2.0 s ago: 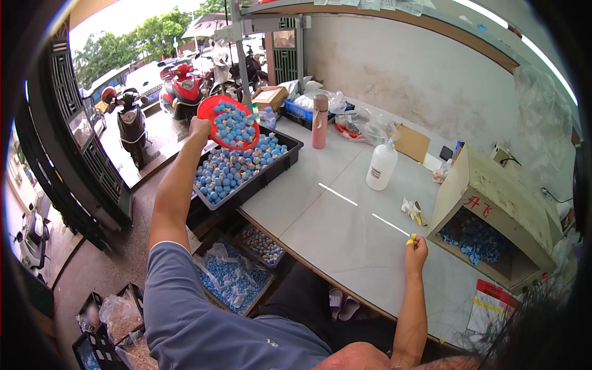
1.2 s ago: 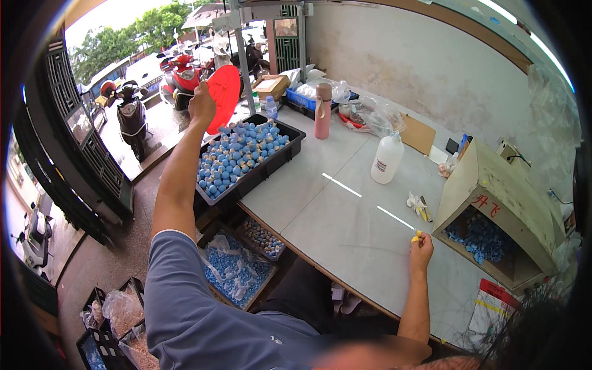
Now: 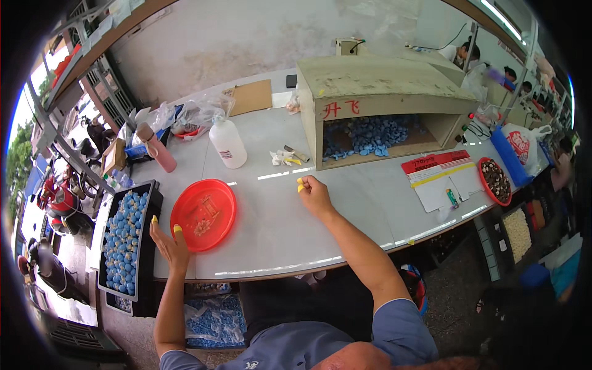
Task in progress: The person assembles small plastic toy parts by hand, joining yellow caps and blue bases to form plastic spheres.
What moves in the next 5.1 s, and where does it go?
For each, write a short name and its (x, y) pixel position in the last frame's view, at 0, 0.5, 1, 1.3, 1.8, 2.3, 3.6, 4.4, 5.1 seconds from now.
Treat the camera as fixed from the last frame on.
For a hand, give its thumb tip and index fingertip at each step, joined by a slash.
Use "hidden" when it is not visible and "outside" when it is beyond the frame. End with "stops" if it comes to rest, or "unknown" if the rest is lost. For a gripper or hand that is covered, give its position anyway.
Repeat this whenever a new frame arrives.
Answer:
blue and beige toy head: hidden hidden hidden hidden hidden hidden hidden (355, 150) (308, 206)
left hand: (178, 221)/(158, 210) (298, 211)/(295, 195) (300, 223)/(298, 206) (301, 224)/(298, 207) (298, 222)/(296, 206) (300, 222)/(298, 207) (301, 220)/(298, 205) (308, 212)/(306, 199) (303, 204)/(308, 203)
right hand: (306, 185)/(305, 179) (340, 162)/(342, 154) (365, 132)/(366, 120) (368, 120)/(372, 106) (339, 128)/(342, 116) (336, 127)/(339, 114) (350, 129)/(351, 117) (360, 152)/(356, 143) (314, 211)/(314, 201)

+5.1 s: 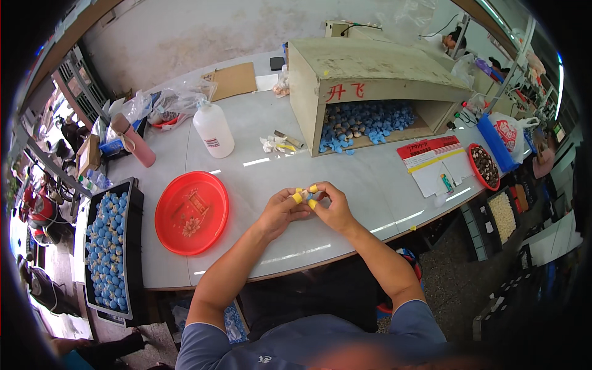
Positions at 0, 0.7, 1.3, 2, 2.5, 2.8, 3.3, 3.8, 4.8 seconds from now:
small white glue bottle: (440, 199) (440, 199) (384, 184) (336, 222) (329, 222) stops
blue and beige toy head: (306, 195) (297, 204) (305, 211) (312, 219) (312, 220) (310, 218) stops
left hand: (302, 194)/(305, 192) (296, 203)/(301, 198) (306, 210)/(307, 205) (312, 220)/(315, 214) (312, 224)/(315, 217) (311, 221)/(313, 215) stops
right hand: (313, 200)/(313, 190) (376, 202)/(391, 188) (379, 191)/(382, 184) (332, 221)/(335, 212) (325, 222)/(329, 215) (324, 224)/(328, 218) stops

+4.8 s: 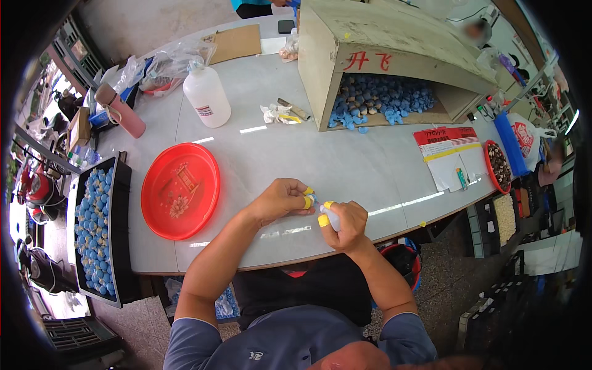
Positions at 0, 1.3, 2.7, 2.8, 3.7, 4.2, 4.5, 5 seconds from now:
small white glue bottle: (331, 218) (407, 195) (447, 198) stops
blue and beige toy head: (310, 199) (308, 189) (301, 167) (302, 166) (304, 165) (304, 169) stops
small blue plastic cap: hidden hidden (318, 162) (313, 164) (308, 161) (306, 166) stops
left hand: (310, 201)/(312, 194) (308, 191)/(310, 184) (302, 168)/(298, 163) (302, 168)/(298, 163) (298, 166)/(302, 161) (302, 170)/(302, 164) stops
right hand: (325, 214)/(331, 207) (401, 198)/(408, 189) (320, 159)/(317, 151) (317, 162)/(314, 154) (313, 164)/(311, 154) (313, 169)/(311, 159) stops

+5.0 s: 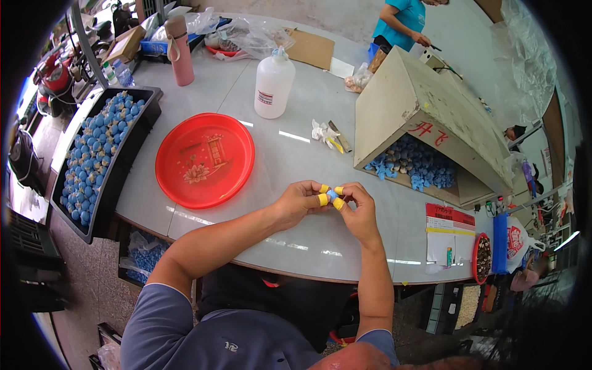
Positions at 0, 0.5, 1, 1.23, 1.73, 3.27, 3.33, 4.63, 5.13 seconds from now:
blue and beige toy head: (330, 196) (323, 200) (322, 204) (322, 205) hidden (324, 195) stops
right hand: (336, 199)/(340, 192) (329, 194)/(329, 197) (329, 192)/(329, 202) (330, 193)/(330, 204) (331, 194)/(332, 206) (329, 197)/(331, 195) stops

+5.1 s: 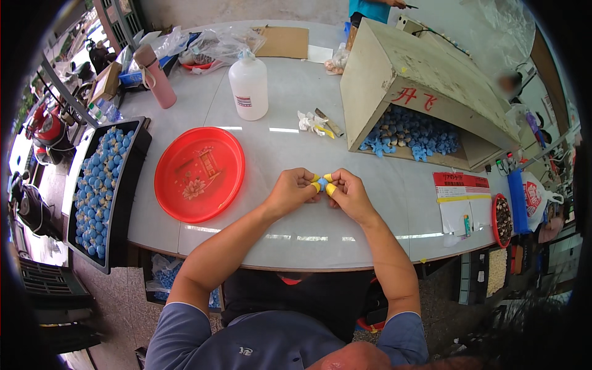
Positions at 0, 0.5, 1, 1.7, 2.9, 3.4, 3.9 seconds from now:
blue and beige toy head: (322, 184) (320, 183) (322, 183) (321, 183) (322, 182) (319, 178) (234, 155)
small blue plastic cap: (323, 183) (322, 182) (323, 182) (322, 182) (322, 181) (319, 177) (234, 153)
left hand: (318, 185)/(318, 182) (318, 184)/(318, 181) (317, 185)/(317, 181) (318, 185)/(318, 181) (317, 185)/(315, 179) (317, 180)/(313, 173) (238, 159)/(231, 147)
right hand: (328, 185)/(327, 182) (328, 184)/(326, 180) (327, 184)/(326, 181) (327, 184)/(326, 181) (327, 185)/(326, 180) (326, 181)/(322, 175) (359, 170)/(354, 158)

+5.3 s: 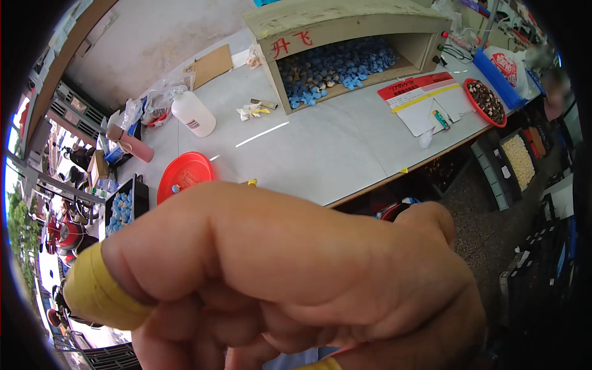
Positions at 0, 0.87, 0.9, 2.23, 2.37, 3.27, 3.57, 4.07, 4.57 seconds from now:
blue and beige toy head: hidden hidden hidden hidden hidden hidden (322, 87) (295, 156) (286, 171)
left hand: (263, 196)/(257, 179) (268, 200)/(257, 178) (266, 199)/(255, 179) (263, 199)/(259, 187) (261, 198)/(257, 187) (270, 205)/(263, 193) (269, 203)/(262, 193) (296, 158)/(298, 155) (281, 167)/(290, 162)
right hand: (156, 342)/(108, 284) (177, 324)/(141, 289) (180, 322)/(144, 287) (159, 293)/(153, 283) (146, 304)/(141, 296) (324, 88)/(318, 80) (327, 89)/(326, 79) (299, 163)/(293, 145) (431, 147)/(452, 144)

